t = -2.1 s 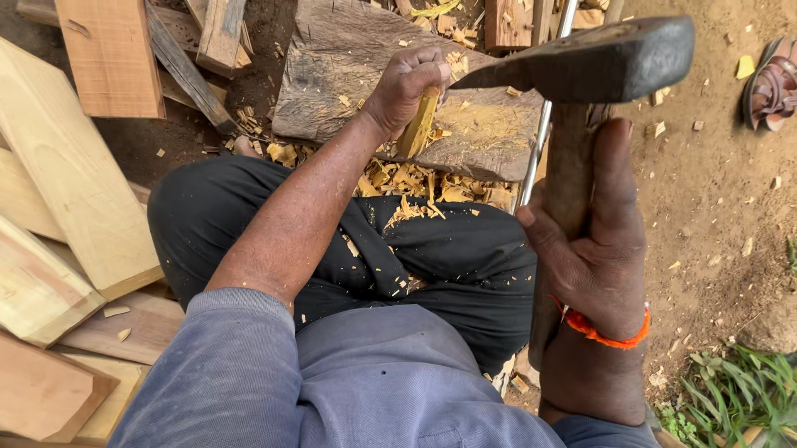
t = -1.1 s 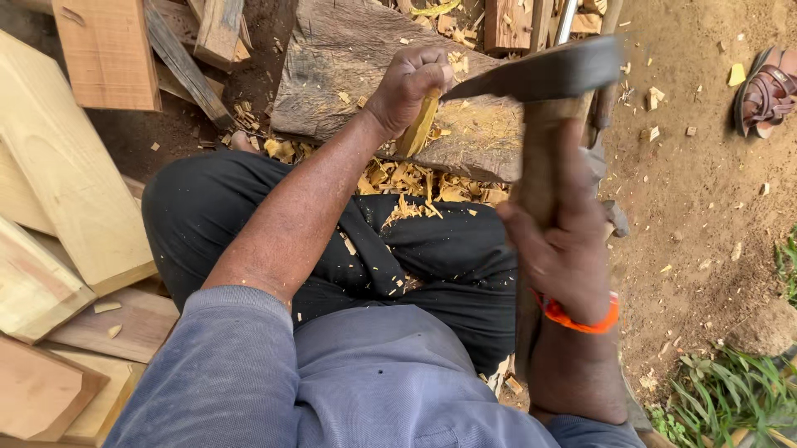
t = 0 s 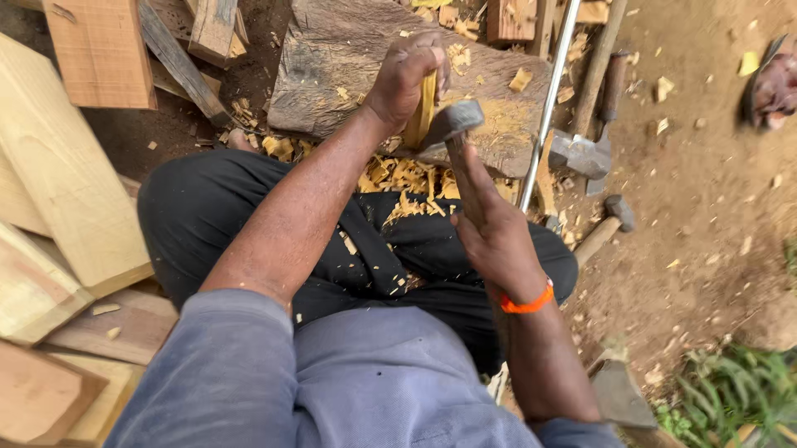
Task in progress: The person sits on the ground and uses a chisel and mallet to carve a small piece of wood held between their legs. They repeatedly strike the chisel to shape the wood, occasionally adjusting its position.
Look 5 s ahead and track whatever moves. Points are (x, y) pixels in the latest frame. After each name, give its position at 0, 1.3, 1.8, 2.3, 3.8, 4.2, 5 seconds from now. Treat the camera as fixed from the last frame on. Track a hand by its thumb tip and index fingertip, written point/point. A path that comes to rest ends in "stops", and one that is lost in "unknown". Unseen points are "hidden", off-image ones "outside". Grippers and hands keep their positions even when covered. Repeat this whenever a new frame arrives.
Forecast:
adze with a steel head and wooden handle: (468, 184) (467, 178) (488, 186) (462, 186) (493, 186) (533, 182) (528, 170)
left hand: (443, 55)/(441, 74) (439, 53)/(436, 68) (437, 46)/(435, 70) (435, 54)/(429, 70) (435, 32)/(438, 60) (438, 61)/(431, 78) (445, 71)/(438, 91)
right hand: (461, 222)/(475, 137) (460, 219)/(477, 136) (474, 216)/(499, 141) (451, 216)/(467, 136) (475, 214)/(497, 145) (494, 223)/(543, 145) (488, 217)/(538, 134)

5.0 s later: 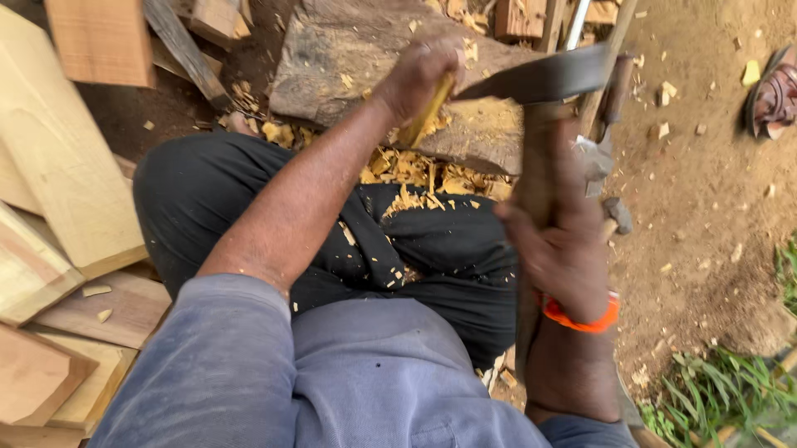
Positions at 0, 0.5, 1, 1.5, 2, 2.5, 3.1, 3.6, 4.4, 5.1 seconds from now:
adze with a steel head and wooden handle: (540, 164) (576, 163) (542, 156) (577, 191) (520, 176) (475, 184) (512, 209) (512, 209) (478, 181) (512, 164)
small yellow piece of wood: (428, 108) (422, 104) (421, 102) (426, 101) (419, 97) (422, 100) (431, 89) (442, 100) (418, 93) (426, 91)
left hand: (454, 62)/(446, 82) (454, 58)/(447, 75) (447, 43)/(441, 66) (446, 45)/(441, 67) (439, 38)/(431, 60) (446, 38)/(444, 65) outside/(440, 38) (467, 18)/(474, 42) (449, 31)/(442, 48) (443, 31)/(440, 57)
right hand: (495, 210)/(551, 129) (527, 211)/(618, 136) (503, 205)/(569, 126) (494, 216)/(546, 141) (483, 216)/(526, 139) (458, 218)/(481, 136) (504, 172)/(528, 140) (511, 129)/(513, 133) (457, 209)/(495, 130) (480, 214)/(514, 137)

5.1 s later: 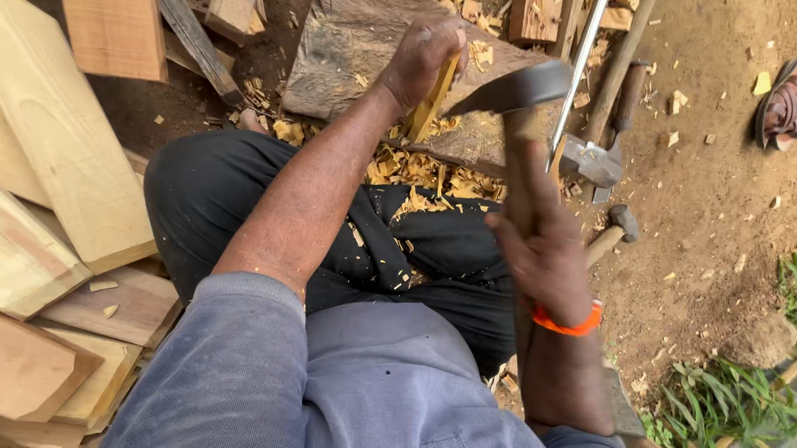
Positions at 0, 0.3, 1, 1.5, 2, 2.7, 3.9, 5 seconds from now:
adze with a steel head and wooden handle: (523, 174) (467, 184) (502, 186) (490, 186) (503, 192) (475, 184) (475, 185) (622, 190)
left hand: (453, 39)/(449, 65) (458, 46)/(455, 70) (457, 50)/(437, 63) (449, 39)/(443, 62) (452, 34)/(453, 69) (457, 54)/(450, 72) (455, 51)/(448, 70) (456, 65)/(449, 81)
right hand: (488, 223)/(525, 147) (464, 223)/(489, 145) (483, 226)/(511, 158) (470, 221)/(492, 151) (479, 221)/(498, 150) (466, 217)/(493, 137) (467, 214)/(487, 142) (533, 228)/(618, 155)

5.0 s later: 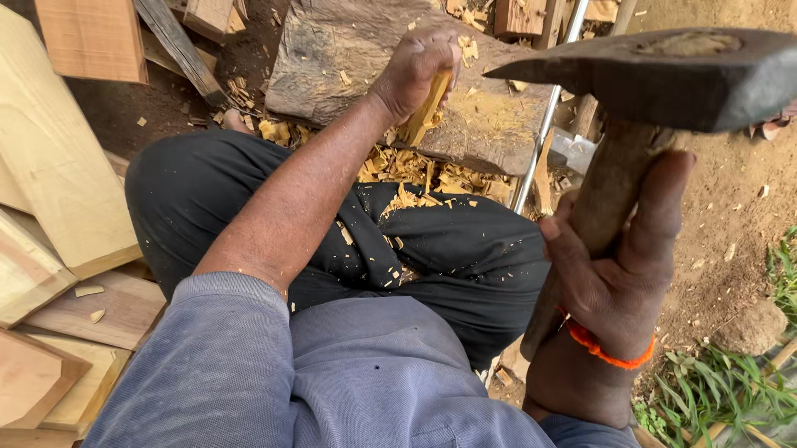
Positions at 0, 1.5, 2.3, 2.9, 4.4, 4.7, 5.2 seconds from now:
adze with a steel head and wooden handle: (610, 184) (566, 153) (504, 174) (580, 170) (543, 180) (471, 191) (511, 182)
left hand: (445, 58)/(438, 74) (453, 66)/(438, 82) (453, 55)/(448, 76) (463, 51)/(450, 73) (465, 36)/(460, 52) (466, 34)/(456, 56) (454, 49)/(451, 64)
right hand: (523, 222)/(606, 148) (501, 204)/(550, 129) (489, 208)/(528, 134) (527, 221)/(614, 153) (505, 230)/(559, 167) (459, 222)/(478, 150) (493, 218)/(532, 146)

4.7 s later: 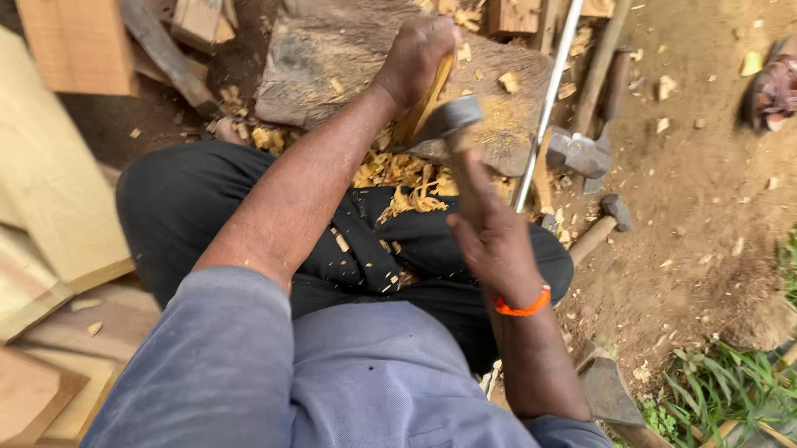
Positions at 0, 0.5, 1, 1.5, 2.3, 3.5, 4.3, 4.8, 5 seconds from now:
adze with a steel head and wooden handle: (468, 189) (509, 179) (489, 174) (505, 184) (468, 186) (519, 175) (464, 189) (492, 181) (524, 185)
small yellow piece of wood: (428, 97) (428, 105) (424, 101) (439, 103) (429, 99) (429, 99) (429, 98) (416, 80) (427, 87)
left hand: (462, 31)/(454, 53) (450, 47)/(446, 61) (445, 50)/(440, 66) (447, 54)/(444, 68) (454, 42)/(441, 66) (459, 37)/(453, 59) (458, 36)/(456, 56) (432, 8)/(437, 37) (450, 31)/(446, 21)
right hand: (457, 220)/(474, 147) (492, 215)/(530, 142) (478, 219)/(507, 144) (478, 218)/(513, 145) (455, 216)/(479, 148) (488, 216)/(534, 145) (452, 223)/(473, 146) (467, 215)/(501, 141) (501, 210)/(551, 147)

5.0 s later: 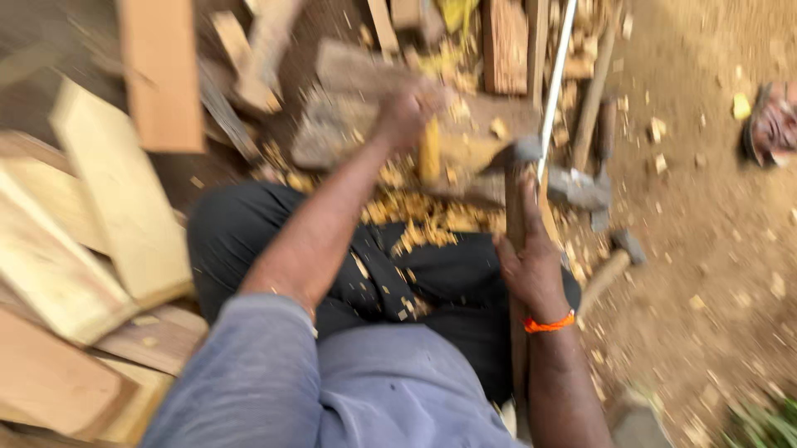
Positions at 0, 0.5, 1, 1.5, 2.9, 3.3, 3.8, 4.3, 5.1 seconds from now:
adze with a steel head and wooden handle: (516, 218) (527, 244) (535, 241) (526, 247) (501, 197) (485, 207) (483, 209) (470, 213) (499, 208)
small yellow piece of wood: (430, 147) (434, 83) (457, 179) (446, 126) (426, 165) (426, 171) (426, 173) (422, 175) (428, 166)
left hand: (444, 104)/(442, 97) (432, 114)/(428, 71) (437, 195)/(429, 167) (436, 106)/(470, 120) (451, 121)/(445, 136) (453, 123)/(445, 139) (452, 122)/(443, 137) (449, 121)/(440, 138) (444, 109)/(447, 140)
right hand: (499, 241)/(534, 184) (513, 250)/(522, 192) (525, 260)/(529, 190) (513, 272)/(513, 207) (478, 239)/(512, 164) (475, 227)/(506, 159) (470, 242)/(494, 169) (454, 247)/(467, 176) (478, 239)/(509, 167)

